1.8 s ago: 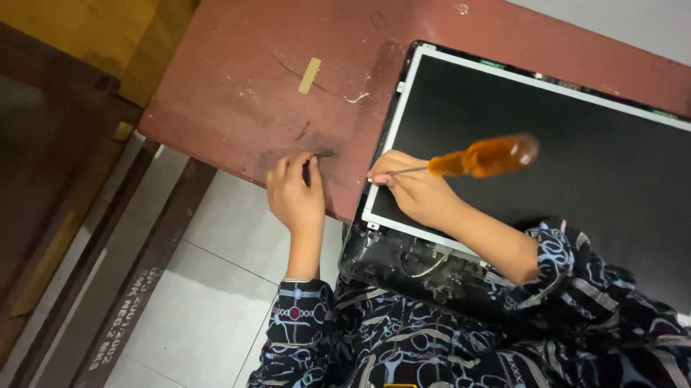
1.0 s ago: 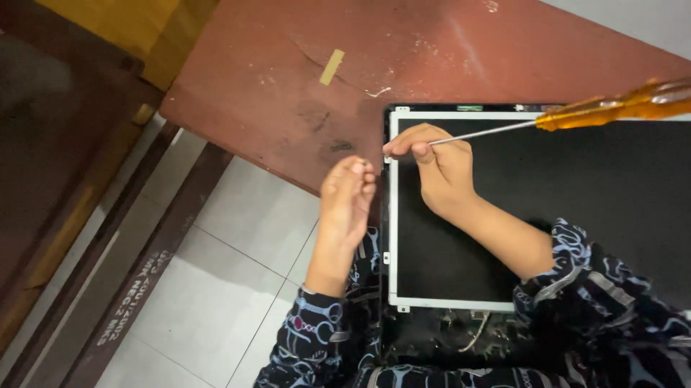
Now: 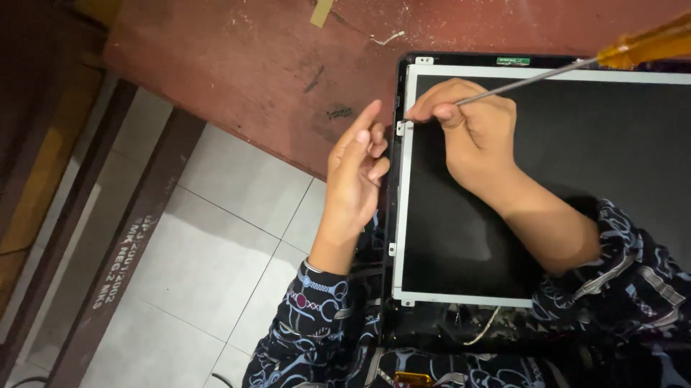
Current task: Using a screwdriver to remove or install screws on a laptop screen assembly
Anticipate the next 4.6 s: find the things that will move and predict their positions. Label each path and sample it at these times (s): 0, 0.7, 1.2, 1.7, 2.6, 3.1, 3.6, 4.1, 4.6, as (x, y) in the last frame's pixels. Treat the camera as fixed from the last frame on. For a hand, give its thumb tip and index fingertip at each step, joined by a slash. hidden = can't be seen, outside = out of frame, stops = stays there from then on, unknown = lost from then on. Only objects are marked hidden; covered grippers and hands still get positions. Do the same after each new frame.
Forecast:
orange-handled screwdriver: (611, 56) (524, 85) (494, 93) (491, 52) (436, 71) (438, 91) (451, 73) (409, 105) (422, 84)
left hand: (367, 131)/(376, 105) (368, 135)/(378, 106) (381, 137)/(384, 117) (397, 130)/(397, 122) (396, 130)/(396, 123) (398, 128)/(399, 121) (396, 129)/(398, 122) (394, 129)/(395, 120) (396, 129)/(401, 121)
right hand: (433, 101)/(415, 119) (406, 110)/(407, 128) (397, 116)/(403, 133) (404, 111)/(399, 130) (395, 123)/(402, 118) (396, 122)/(399, 117) (398, 119)/(397, 120) (398, 126)/(402, 127) (393, 121)/(394, 116)

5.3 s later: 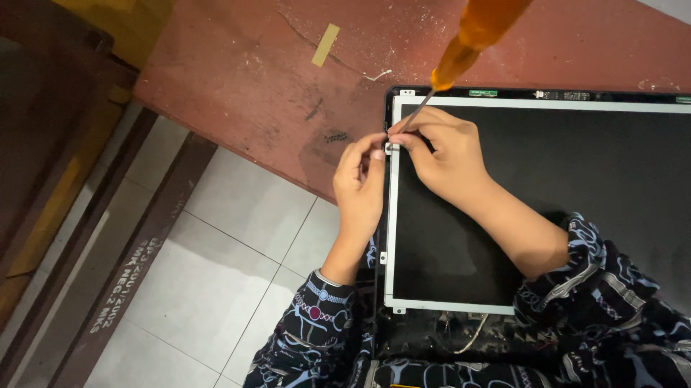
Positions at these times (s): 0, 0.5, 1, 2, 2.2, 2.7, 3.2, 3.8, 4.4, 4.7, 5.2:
orange-handled screwdriver: (444, 78) (450, 101) (449, 86) (396, 122) (406, 120) (431, 85) (404, 85) (558, 17) (566, 48) (560, 68) (543, 76)
left hand: (377, 150)/(382, 136) (374, 151)/(383, 141) (374, 151)/(383, 139) (375, 150)/(380, 139) (375, 150)/(380, 138) (349, 161)/(349, 150) (315, 142)/(319, 128) (338, 128)/(336, 116) (373, 107)/(373, 97) stops
right hand: (388, 134)/(395, 138) (380, 141)/(388, 143) (388, 133)/(407, 143) (379, 144)/(389, 146) (378, 142)/(393, 145) (380, 140)/(392, 144) (380, 141)/(394, 142) (409, 103)/(413, 107) (403, 85)/(412, 88) (398, 88)/(408, 91) (393, 91)/(398, 96)

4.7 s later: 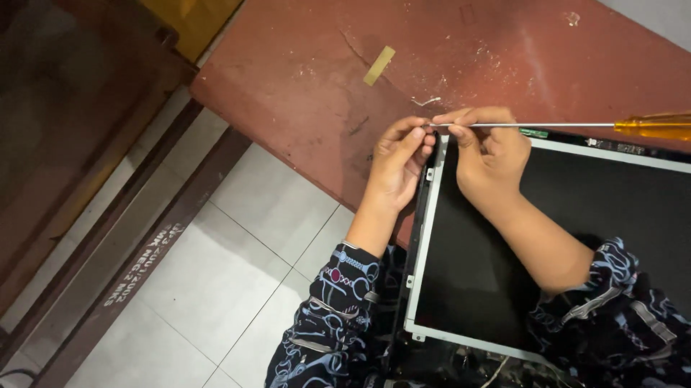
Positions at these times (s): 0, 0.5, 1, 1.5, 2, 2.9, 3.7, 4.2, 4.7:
orange-handled screwdriver: (626, 126) (605, 131) (616, 48) (558, 45) (537, 50) (554, 48) (542, 53) (537, 31) (534, 58)
small black screw: (428, 125) (422, 128) (469, 114) (465, 122) stops
left hand: (419, 132)/(421, 121) (416, 133)/(418, 122) (421, 137)/(413, 97) (419, 139)/(417, 102) stops
right hand: (451, 121)/(460, 125) (445, 122)/(450, 128) (496, 104)/(481, 112) (493, 119)/(476, 119) (462, 111)/(472, 116) (475, 102)/(483, 121) (467, 109)/(469, 109) (470, 102)/(474, 104) (471, 103)/(472, 117)

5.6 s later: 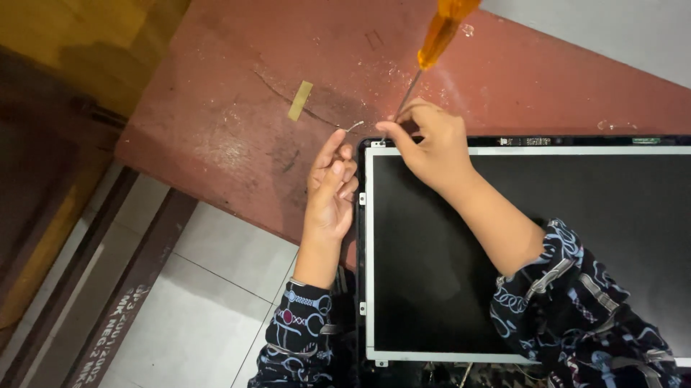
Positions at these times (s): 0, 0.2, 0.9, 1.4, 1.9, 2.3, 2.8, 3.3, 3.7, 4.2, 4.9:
orange-handled screwdriver: (426, 59) (402, 62) (383, 90) (419, 77) (528, 174) (553, 225) outside outside outside outside outside
small black screw: hidden hidden hidden hidden (327, 186) (331, 209) outside hidden hidden hidden hidden
left hand: (340, 164)/(340, 133) (328, 164)/(338, 135) (294, 194)/(290, 182) (300, 193)/(298, 191) (318, 195)/(319, 187) (327, 211)/(331, 202) outside outside (686, 322)/outside (689, 334)/outside outside
right hand: (380, 123)/(395, 131) (375, 128)/(384, 133) (373, 132)/(387, 147) (380, 127)/(393, 133) (359, 187)/(373, 186) (355, 230)/(371, 232) outside outside outside outside outside

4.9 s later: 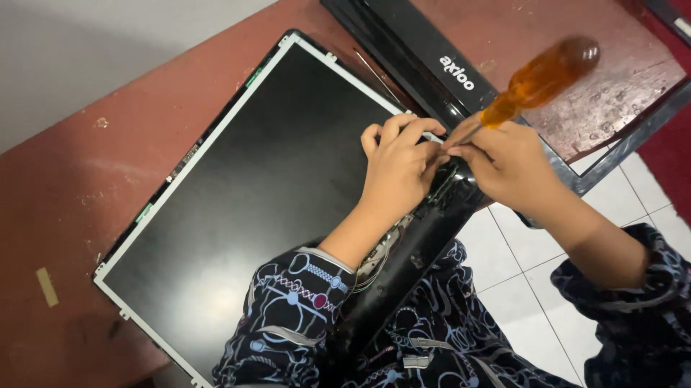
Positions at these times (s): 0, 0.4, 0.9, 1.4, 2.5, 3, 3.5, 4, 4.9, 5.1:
orange-handled screwdriver: (493, 115) (507, 89) (484, 95) (493, 107) (502, 99) (495, 105) (500, 107) (496, 100) (504, 81) (484, 106)
left hand: (443, 156)/(441, 154) (446, 153)/(446, 150) (446, 154)/(449, 147) (446, 154)/(446, 149) (447, 147)/(455, 151) (447, 152)/(451, 150) (442, 149)/(452, 159) (443, 146)/(454, 158) (441, 148)/(451, 154) (429, 142)/(439, 149)
right hand: (450, 144)/(457, 148) (455, 134)/(454, 134) (451, 134)/(458, 136) (458, 130)/(459, 131) (457, 133)/(468, 121) (575, 72)/(524, 44) (556, 78)/(590, 42) (554, 57)/(533, 30) (500, 31)/outside (495, 100)/outside

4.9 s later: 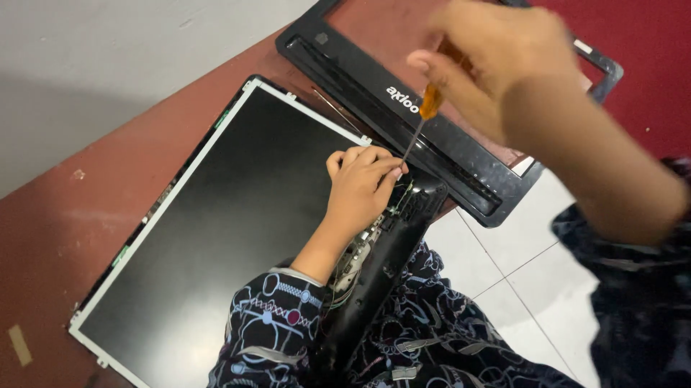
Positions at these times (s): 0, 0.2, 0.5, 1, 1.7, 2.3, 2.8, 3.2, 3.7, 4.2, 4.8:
orange-handled screwdriver: (430, 108) (414, 129) (431, 186) (255, 311) (164, 298) (155, 309) (140, 333) (138, 335) (139, 326) (311, 202) (474, 6)
small black screw: hidden hidden hidden hidden hidden (108, 379) (131, 369) (129, 375) (121, 379) (204, 279) (357, 112)
left hand: (396, 168)/(407, 173) (383, 164)/(392, 169) (297, 238)/(315, 233) (173, 362)/(176, 360) (130, 368)/(119, 373) (110, 385)/(104, 385) (131, 375)/(127, 367) (128, 381)/(127, 373) (126, 382)/(123, 373) (202, 283)/(204, 279) (353, 118)/(355, 118)
right hand: (418, 70)/(434, 38) (407, 125)/(406, 25) (330, 226)/(313, 206) (193, 362)/(180, 350) (118, 346)/(116, 340) (111, 356)/(110, 350) (108, 386)/(114, 379) outside/(109, 387) outside (227, 249)/(232, 253) (378, 82)/(393, 94)

